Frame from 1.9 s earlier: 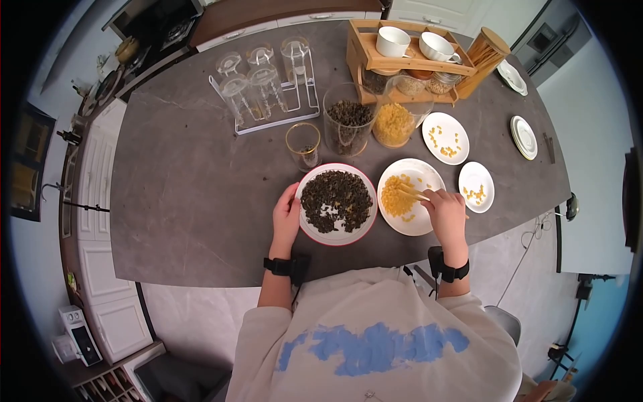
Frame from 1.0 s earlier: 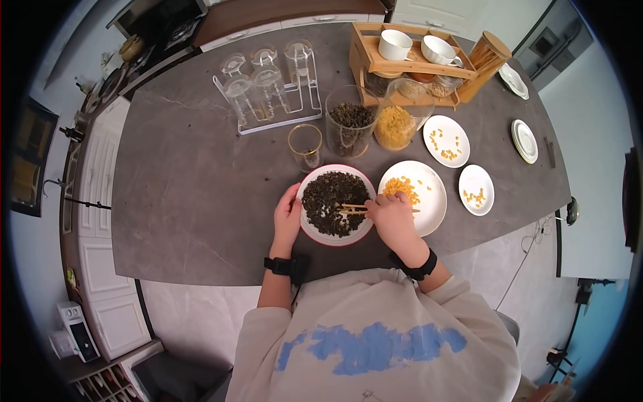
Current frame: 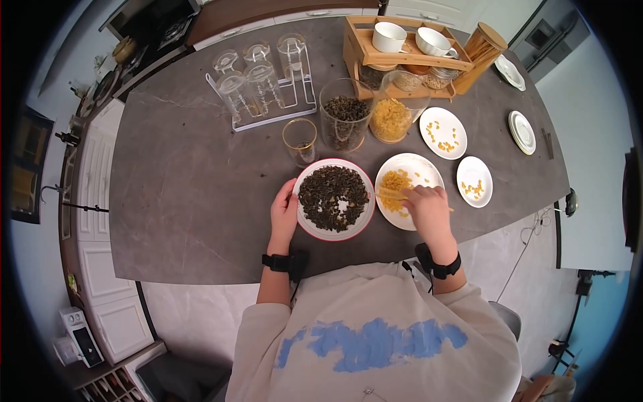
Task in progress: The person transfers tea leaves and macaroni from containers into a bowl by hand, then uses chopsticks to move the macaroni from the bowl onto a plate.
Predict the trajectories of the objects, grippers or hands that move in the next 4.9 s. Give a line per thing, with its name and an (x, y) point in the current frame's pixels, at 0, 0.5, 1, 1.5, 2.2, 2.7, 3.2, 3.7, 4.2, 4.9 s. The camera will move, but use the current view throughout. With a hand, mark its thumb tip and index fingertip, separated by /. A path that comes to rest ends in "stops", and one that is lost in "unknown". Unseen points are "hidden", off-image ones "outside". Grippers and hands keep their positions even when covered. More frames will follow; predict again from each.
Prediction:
wooden training chopsticks: (404, 197) (370, 203) (361, 205) (361, 207) (368, 206) (365, 207) (420, 191) (355, 202) (352, 200) (350, 199)
right hand: (404, 204)/(405, 196) (379, 206)/(377, 198) (370, 209)/(370, 203) (371, 210)/(371, 206) (376, 210)/(377, 203) (373, 210)/(372, 204) (422, 197)/(424, 190) (361, 207)/(361, 199) (356, 205)/(358, 199) (356, 204)/(357, 201)

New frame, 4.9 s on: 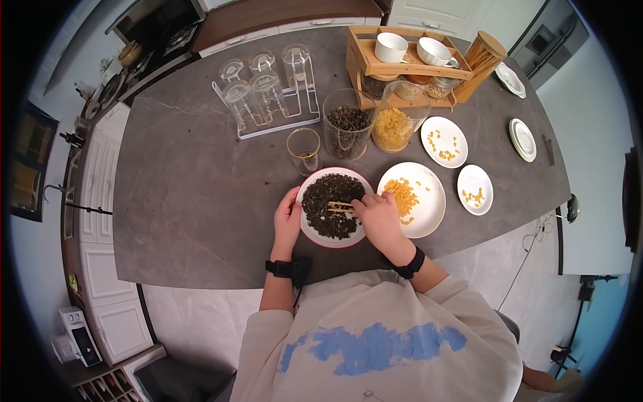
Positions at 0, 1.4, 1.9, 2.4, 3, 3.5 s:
wooden training chopsticks: (352, 207) (361, 217) (358, 212) (349, 216) (354, 213) (355, 215)
right hand: (358, 212)/(359, 209) (370, 222)/(367, 212) (363, 218)/(362, 210) (357, 220)/(354, 211) (361, 218)/(360, 210) (362, 218)/(362, 214)

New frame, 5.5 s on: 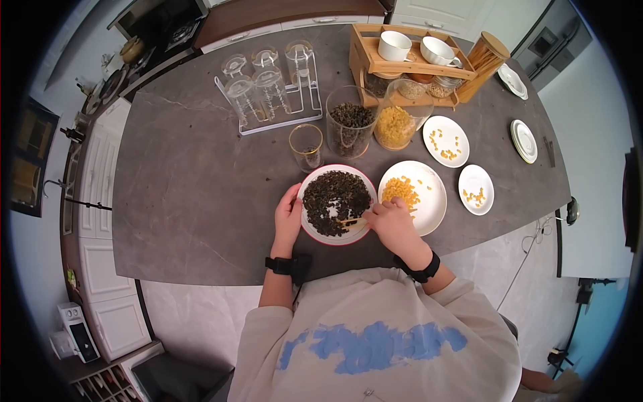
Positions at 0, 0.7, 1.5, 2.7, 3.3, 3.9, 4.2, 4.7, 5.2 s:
right hand: (371, 225)/(370, 219) (368, 222)/(367, 218) (366, 225)/(365, 221) (366, 217)/(366, 208) (358, 217)/(360, 212) (360, 220)/(360, 217) (365, 219)/(366, 213) (359, 223)/(359, 215) (359, 225)/(360, 216)

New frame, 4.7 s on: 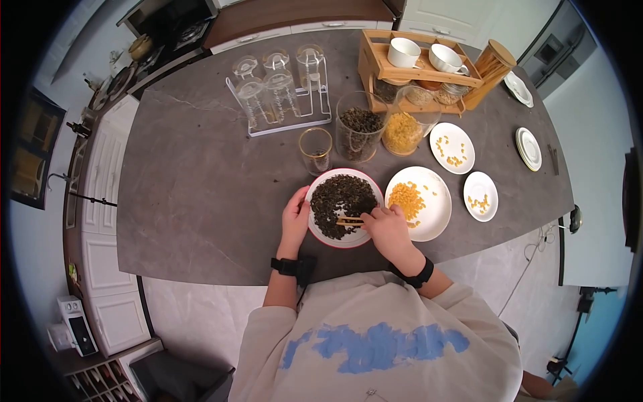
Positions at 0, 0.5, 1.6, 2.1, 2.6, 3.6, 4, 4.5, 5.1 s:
wooden training chopsticks: (360, 221) (361, 222) (356, 222) (359, 221) (358, 222) (356, 219) (380, 209) (416, 204) (411, 207)
right hand: (366, 226)/(366, 219) (365, 228)/(366, 220) (362, 226)/(361, 219) (365, 226)/(365, 219) (366, 227)/(366, 221) (362, 222)/(360, 217) (387, 217)/(387, 208) (419, 213)/(421, 204) (414, 216)/(416, 205)

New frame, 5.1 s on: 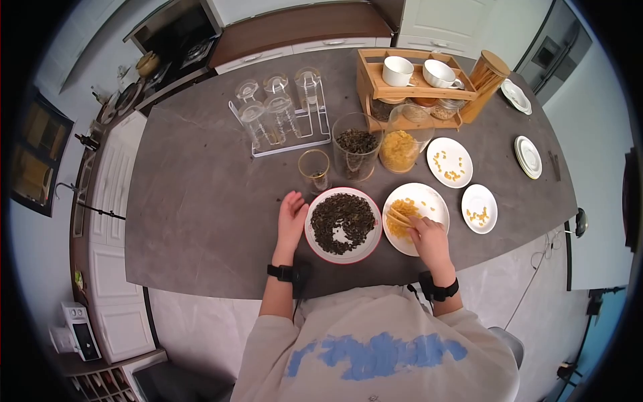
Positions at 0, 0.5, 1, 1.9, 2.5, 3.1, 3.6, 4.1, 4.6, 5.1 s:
wooden training chopsticks: (408, 223) (420, 226) (423, 228) (421, 231) (419, 231) (420, 233) (425, 230) (344, 239) (339, 236) (349, 236)
gold-rimmed drinking glass: (315, 171) (309, 164) (333, 117) (306, 80) (314, 92) (308, 110) stops
left hand: (305, 205)/(295, 190) (324, 177)/(302, 151) (326, 127)/(341, 101) (298, 91)/(324, 73) (296, 108)/(327, 100) (300, 125)/(327, 114) (301, 176)/(308, 164) (339, 238)/(337, 222) (319, 228)/(312, 214) (317, 233)/(315, 222)
right hand: (410, 231)/(413, 221) (423, 235)/(426, 224) (426, 238)/(429, 229) (424, 239)/(427, 230) (424, 241)/(427, 230) (423, 241)/(426, 230) (426, 240)/(430, 229) (350, 250)/(350, 238) (430, 228)/(432, 218) (439, 233)/(445, 231)

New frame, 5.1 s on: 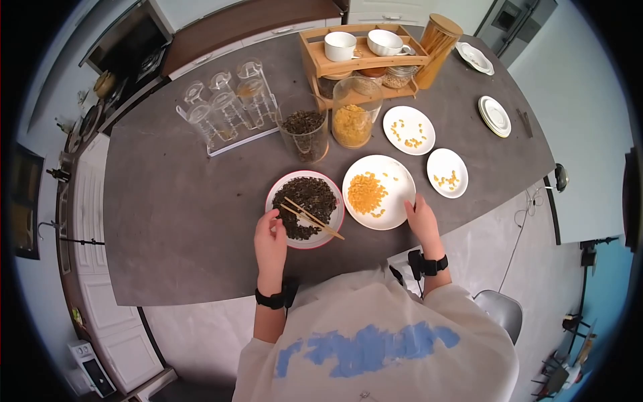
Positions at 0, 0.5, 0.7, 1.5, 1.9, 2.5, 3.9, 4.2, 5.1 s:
small white saucer: (447, 173) (447, 173) (447, 172) (453, 173) (422, 104) (384, 65) (444, 188) stops
medium white plate: (409, 131) (409, 131) (409, 131) (409, 131) (409, 131) (409, 131) (409, 131) (409, 131) (419, 110)
left hand: (277, 222)/(274, 211) (257, 241)/(256, 234) (256, 247)/(257, 242) (262, 250)/(266, 247) stops
right hand: (406, 203)/(413, 200) (435, 189)/(440, 181) (452, 176)/(461, 167) (471, 180)/(469, 184) (448, 112)/(448, 116) (410, 67)/(418, 69) (459, 176)/(463, 179) (429, 139)/(435, 143) (445, 119)/(443, 120)

